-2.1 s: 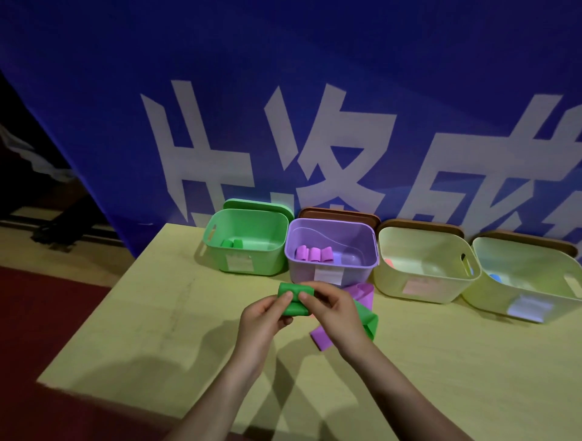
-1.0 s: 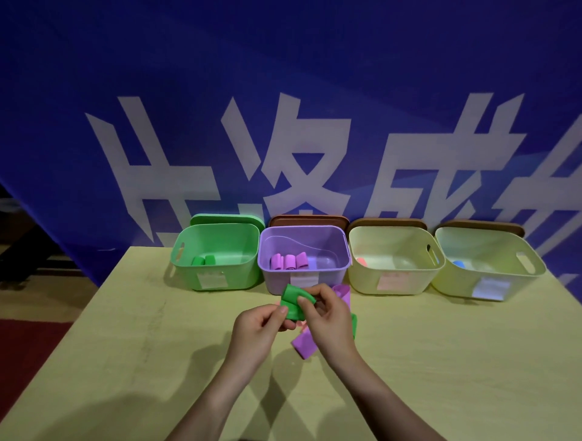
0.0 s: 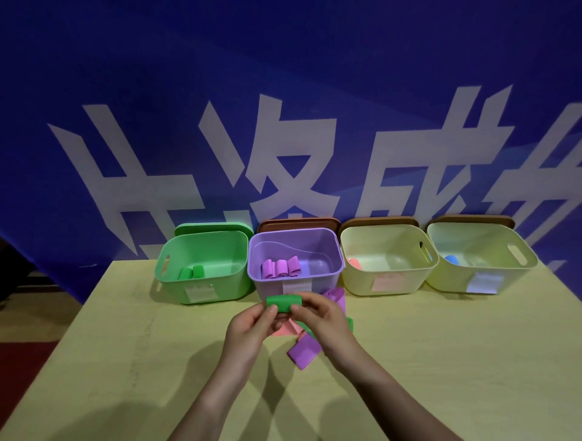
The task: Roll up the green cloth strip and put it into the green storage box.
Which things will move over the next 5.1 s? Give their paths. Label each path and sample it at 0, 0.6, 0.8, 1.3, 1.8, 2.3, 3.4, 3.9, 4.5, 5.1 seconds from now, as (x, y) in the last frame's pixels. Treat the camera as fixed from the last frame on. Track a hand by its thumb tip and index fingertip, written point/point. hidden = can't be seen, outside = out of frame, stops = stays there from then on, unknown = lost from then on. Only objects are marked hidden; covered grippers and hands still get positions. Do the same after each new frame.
rolled green cloth strip: (284, 303) (315, 306) (323, 306) (308, 309) (216, 295) (198, 257) (207, 268) stops
left hand: (273, 308)/(284, 306) (305, 312)/(315, 317) (315, 314)/(321, 313) (297, 311)/(306, 305) (210, 299)/(211, 289) (192, 259)/(199, 255) (158, 256)/(170, 257) (158, 255)/(171, 259) (158, 254)/(170, 262) (224, 262)/(231, 258)
right hand: (291, 307)/(286, 297) (323, 308)/(319, 302) (330, 310)/(324, 297) (318, 307)/(304, 289) (216, 292)/(216, 296) (199, 255)/(203, 246) (209, 268)/(209, 267) (203, 270)/(208, 269) (207, 261)/(211, 268) (275, 263)/(269, 266)

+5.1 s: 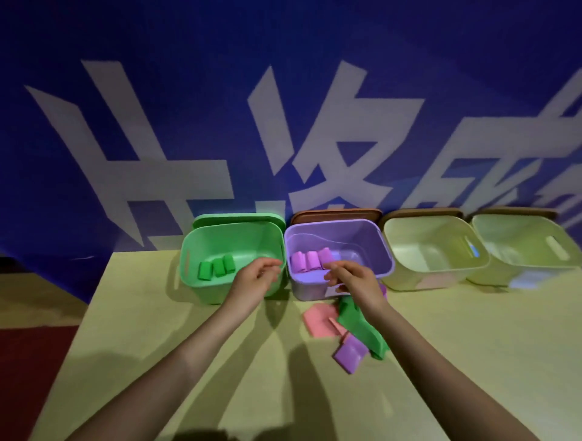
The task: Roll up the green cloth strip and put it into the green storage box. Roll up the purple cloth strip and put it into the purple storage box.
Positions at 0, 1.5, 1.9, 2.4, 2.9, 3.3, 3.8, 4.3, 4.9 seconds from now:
loose green cloth strip: (362, 327) (369, 328) (354, 328) (393, 348) (411, 381) stops
purple cloth strip: (353, 350) (364, 309) (409, 320) (467, 323) (482, 301) (498, 309) (495, 291) (466, 298) (469, 301)
left hand: (275, 269)/(282, 263) (340, 309)/(345, 309) (313, 307)/(326, 302) (373, 322)/(382, 326) (414, 286)/(422, 290) (473, 291)/(489, 302) (445, 285)/(453, 292) (442, 251)/(457, 239) (492, 249)/(506, 228)
right hand: (332, 268)/(324, 271) (382, 304)/(390, 316) (434, 297)/(427, 304) (468, 293)/(476, 302) (513, 281)/(517, 289) (561, 252)/(554, 256) outside/(565, 245) (529, 314)/(535, 323) (498, 321)/(478, 323)

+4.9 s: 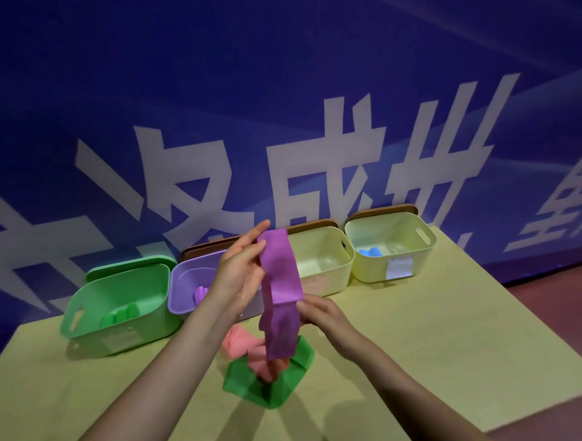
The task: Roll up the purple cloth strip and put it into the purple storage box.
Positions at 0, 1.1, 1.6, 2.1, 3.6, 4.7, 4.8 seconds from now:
purple cloth strip: (281, 293) (297, 295) (302, 324) (295, 297) (277, 288) (308, 336) (306, 326)
left hand: (266, 242)/(271, 223) (294, 287)/(293, 277) (286, 280)/(290, 282) (277, 270)/(287, 271) (213, 244)/(220, 238) (305, 276)/(335, 296) (302, 280)/(328, 294)
right hand: (292, 304)/(286, 311) (308, 277)/(302, 282) (306, 275)/(311, 273) (296, 274)/(297, 285) (343, 329)/(356, 334) (318, 283)/(317, 284) (311, 278)/(311, 278)

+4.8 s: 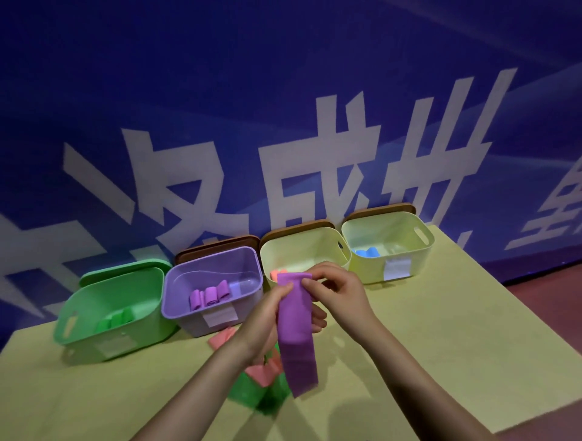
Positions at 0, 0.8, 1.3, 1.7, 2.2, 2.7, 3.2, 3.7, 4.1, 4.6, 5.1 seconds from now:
purple cloth strip: (296, 332) (328, 371) (338, 360) (313, 346) (296, 307) (307, 317) (312, 328) (286, 312) (307, 329) (292, 318) (303, 329)
left hand: (292, 284)/(319, 298) (308, 301)/(328, 304) (330, 310)/(345, 314) (306, 299)/(318, 300) (289, 260)/(296, 267) (299, 280)/(303, 288) (304, 278)/(304, 289) (279, 280)/(285, 282) (291, 296)/(303, 291) (279, 286)/(290, 283) (294, 291)/(306, 291)
right hand: (302, 282)/(301, 283) (347, 311)/(332, 308) (360, 316)/(343, 312) (327, 301)/(319, 287) (304, 259)/(301, 264) (311, 283)/(316, 288) (315, 287)/(318, 292) (292, 286)/(293, 282) (313, 289)/(307, 284) (316, 285)/(295, 280) (309, 290)/(315, 299)

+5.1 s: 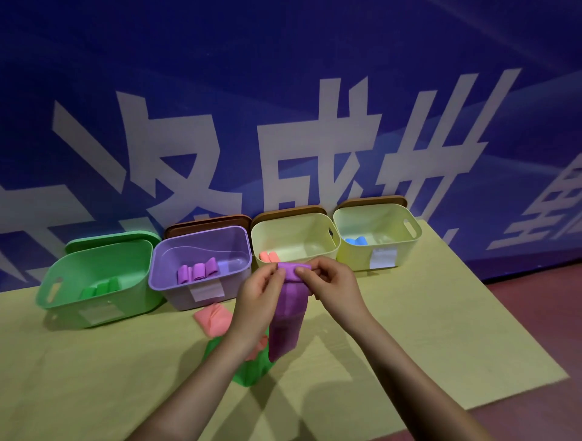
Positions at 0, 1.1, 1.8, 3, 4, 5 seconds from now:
purple cloth strip: (288, 306) (273, 297) (267, 318) (275, 302) (275, 284) (285, 308)
left hand: (282, 269)/(294, 270) (272, 255)/(272, 269) (262, 270)/(280, 269) (278, 256)/(284, 275) (267, 266)/(280, 268) (281, 275)/(294, 275)
right hand: (296, 269)/(302, 278) (278, 260)/(286, 272) (278, 252)/(275, 253) (290, 261)/(279, 258) (285, 263)/(278, 265) (301, 267)/(293, 253)

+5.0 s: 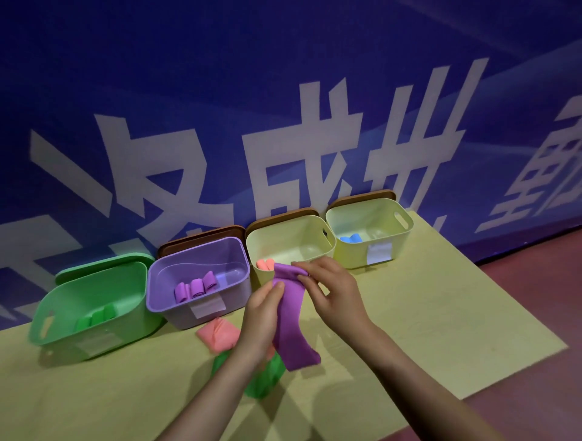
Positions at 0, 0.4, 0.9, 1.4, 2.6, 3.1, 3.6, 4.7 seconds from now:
purple cloth strip: (290, 315) (274, 316) (251, 290) (241, 310) (264, 310) (252, 311) (260, 305) (260, 310)
left hand: (282, 282)/(296, 280) (270, 265)/(295, 273) (241, 264)/(249, 279) (234, 279)/(244, 280) (264, 274)/(280, 284) (246, 281)/(257, 296) (261, 275)/(273, 284) (257, 275)/(267, 285)
right hand: (301, 272)/(292, 259) (288, 278)/(275, 266) (251, 269)/(254, 274) (238, 284)/(251, 287) (279, 279)/(271, 268) (262, 280)/(254, 271) (267, 285)/(274, 282) (263, 281)/(264, 280)

